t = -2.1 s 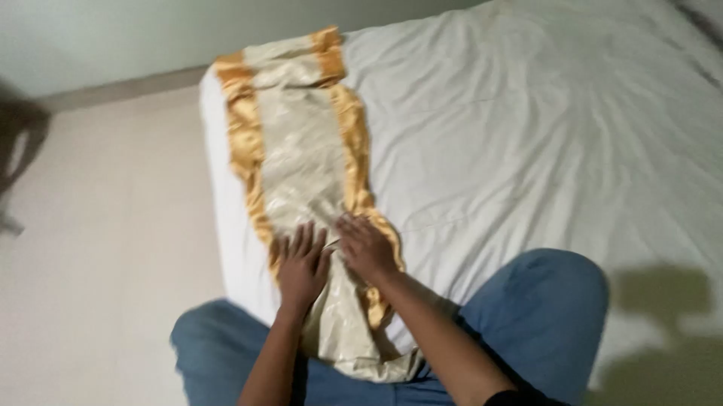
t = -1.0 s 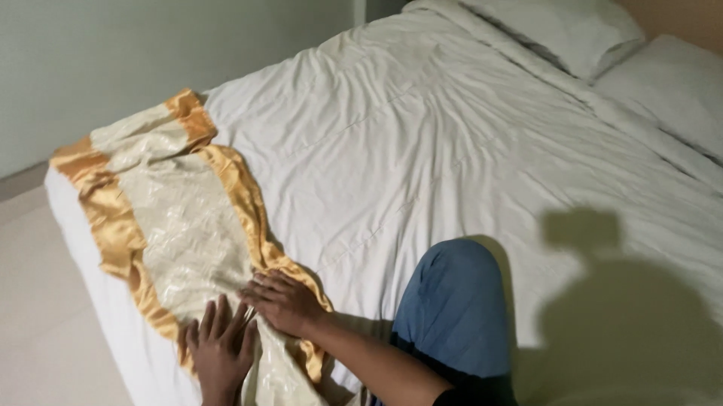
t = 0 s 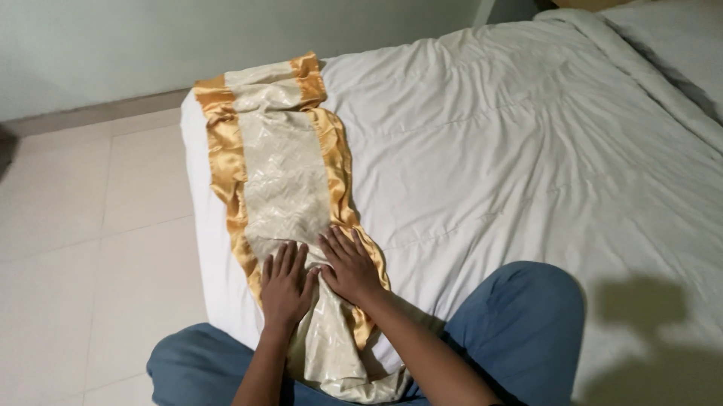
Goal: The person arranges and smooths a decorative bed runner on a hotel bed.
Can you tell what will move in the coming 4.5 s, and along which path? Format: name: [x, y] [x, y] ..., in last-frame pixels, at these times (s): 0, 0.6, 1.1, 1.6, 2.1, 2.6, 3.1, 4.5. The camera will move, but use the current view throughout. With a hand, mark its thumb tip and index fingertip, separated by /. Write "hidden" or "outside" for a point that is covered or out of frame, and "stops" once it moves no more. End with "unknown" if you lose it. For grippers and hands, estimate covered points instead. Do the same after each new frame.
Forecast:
left hand: [314, 269]/[301, 244] [310, 267]/[287, 243] [303, 266]/[280, 242] [307, 271]/[290, 239] [310, 271]/[295, 238] [309, 270]/[292, 240] [310, 270]/[287, 239] [308, 272]/[284, 245]

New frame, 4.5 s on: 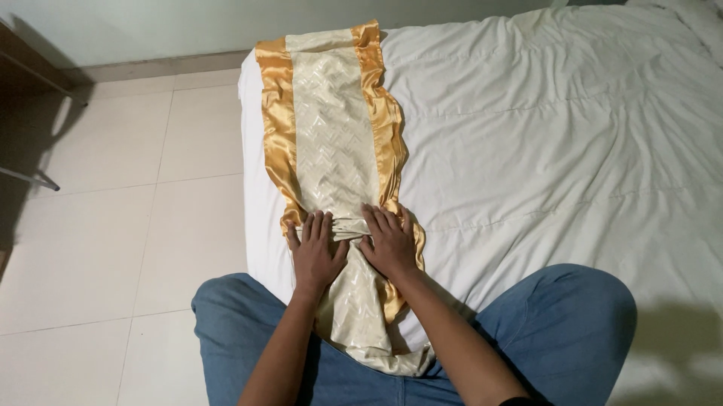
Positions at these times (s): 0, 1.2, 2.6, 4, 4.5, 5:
cream bed runner with gold satin borders: [341, 197] [345, 197] [348, 199] [352, 173] [359, 184] [366, 197]
left hand: [345, 242]/[325, 213] [347, 239]/[326, 206] [351, 239]/[333, 203] [336, 170]/[322, 155] [341, 147]/[327, 122] [345, 124]/[335, 108]
right hand: [363, 236]/[367, 206] [365, 236]/[366, 207] [363, 237]/[368, 200] [361, 167]/[370, 149] [362, 150]/[372, 120] [369, 130]/[385, 102]

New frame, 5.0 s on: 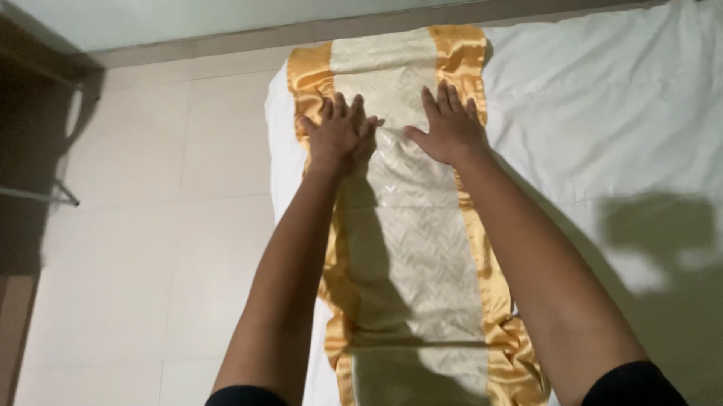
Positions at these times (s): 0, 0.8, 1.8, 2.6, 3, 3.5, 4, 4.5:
cream bed runner with gold satin borders: [401, 220] [426, 257] [400, 189] [403, 202] [403, 215] [408, 231] [400, 223] [400, 235]
left hand: [373, 122]/[357, 98] [395, 140]/[390, 116] [397, 194]/[379, 159] [403, 190]/[386, 153] [411, 251]/[396, 216] [413, 273]/[401, 246] [406, 267]/[393, 237] [408, 270]/[391, 238]
right hand: [406, 129]/[428, 88] [411, 127]/[425, 121] [397, 192]/[412, 151] [410, 185]/[409, 167] [416, 245]/[420, 207] [427, 257]/[427, 248] [413, 264]/[417, 229] [413, 269]/[418, 234]

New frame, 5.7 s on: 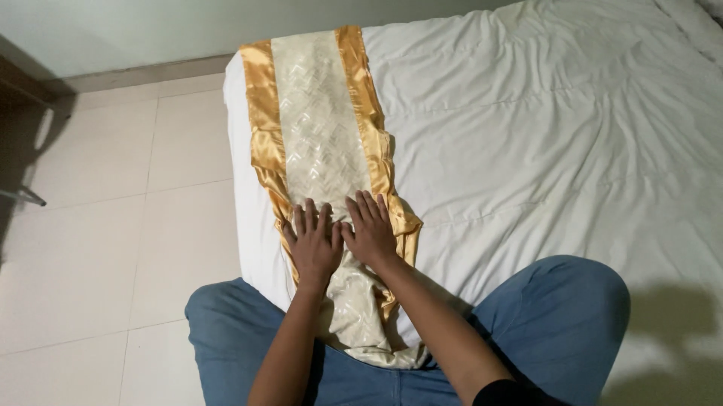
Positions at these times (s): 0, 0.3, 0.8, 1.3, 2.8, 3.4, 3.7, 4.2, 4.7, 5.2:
cream bed runner with gold satin borders: [333, 194] [333, 195] [331, 195] [333, 196] [330, 200] [334, 207] [330, 209] [336, 206] [332, 200] [332, 178]
left hand: [338, 224]/[326, 204] [337, 225]/[324, 206] [335, 228]/[322, 205] [334, 228]/[318, 206] [347, 241]/[329, 209] [344, 247]/[333, 231] [339, 248]/[333, 232] [346, 256]/[333, 225] [322, 237]/[308, 212] [335, 230]/[320, 202]
right hand: [342, 223]/[349, 196] [342, 223]/[349, 196] [343, 225]/[348, 201] [344, 225]/[357, 197] [346, 228]/[350, 205] [351, 240]/[356, 236] [352, 248]/[354, 233] [357, 241]/[370, 208] [365, 234]/[382, 201] [367, 225]/[379, 195]

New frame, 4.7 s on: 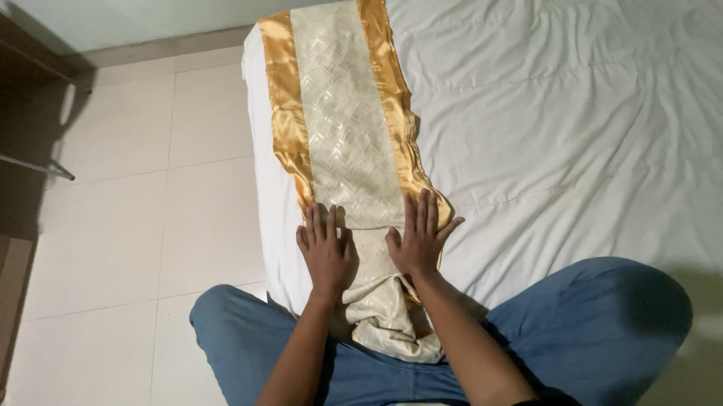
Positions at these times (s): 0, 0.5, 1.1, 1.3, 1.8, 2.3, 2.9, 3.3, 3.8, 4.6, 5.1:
cream bed runner with gold satin borders: [358, 192] [357, 168] [365, 165] [361, 169] [369, 210] [374, 240] [370, 219] [370, 254] [395, 278] [384, 287] [375, 266]
left hand: [348, 232]/[332, 205] [361, 224]/[346, 194] [370, 228]/[352, 188] [371, 240]/[349, 196] [362, 267]/[349, 202] [392, 379]/[382, 321] [387, 368]/[365, 315] [347, 325]/[335, 295] [336, 216]/[311, 203] [312, 241]/[309, 252] [298, 238]/[305, 248]
right hand: [393, 228]/[412, 194] [395, 219]/[408, 186] [403, 223]/[416, 194] [399, 229]/[413, 199] [396, 299]/[410, 270] [403, 359]/[436, 329] [393, 338]/[422, 304] [420, 321]/[432, 294] [452, 247]/[460, 230] [449, 253]/[456, 241] [456, 237]/[468, 230]

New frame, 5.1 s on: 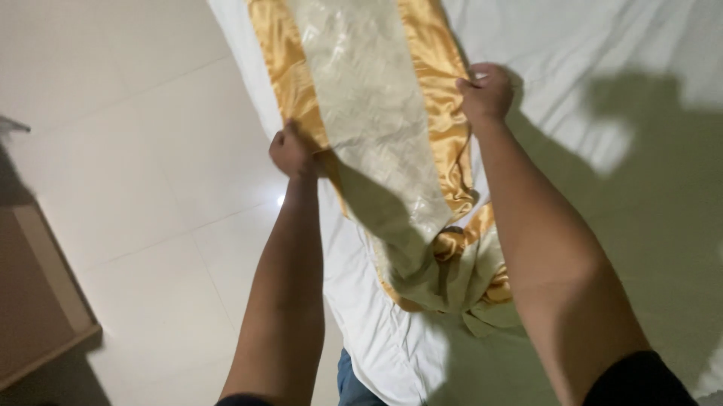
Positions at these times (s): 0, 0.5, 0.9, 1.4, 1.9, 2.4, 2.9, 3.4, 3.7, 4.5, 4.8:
cream bed runner with gold satin borders: [378, 135] [378, 83] [361, 70] [351, 55] [339, 49] [330, 60] [339, 24] outside outside outside outside
left hand: [288, 120]/[300, 132] [298, 108]/[309, 122] [299, 123]/[312, 126] [300, 120]/[316, 135] [317, 132]/[326, 151] [314, 129]/[322, 145] [373, 136]/[359, 90] [391, 116]/[358, 72] [373, 100]/[357, 56] [374, 89]/[349, 60] [355, 70]/[349, 61]
right hand: [461, 83]/[474, 72] [483, 45]/[487, 16] [431, 80]/[445, 31] [420, 116]/[430, 76] [437, 113]/[450, 101] [446, 144]/[481, 140] [416, 127]/[429, 83] [408, 100]/[397, 51] [409, 76]/[403, 42] [397, 88]/[382, 50] [406, 92]/[396, 65]

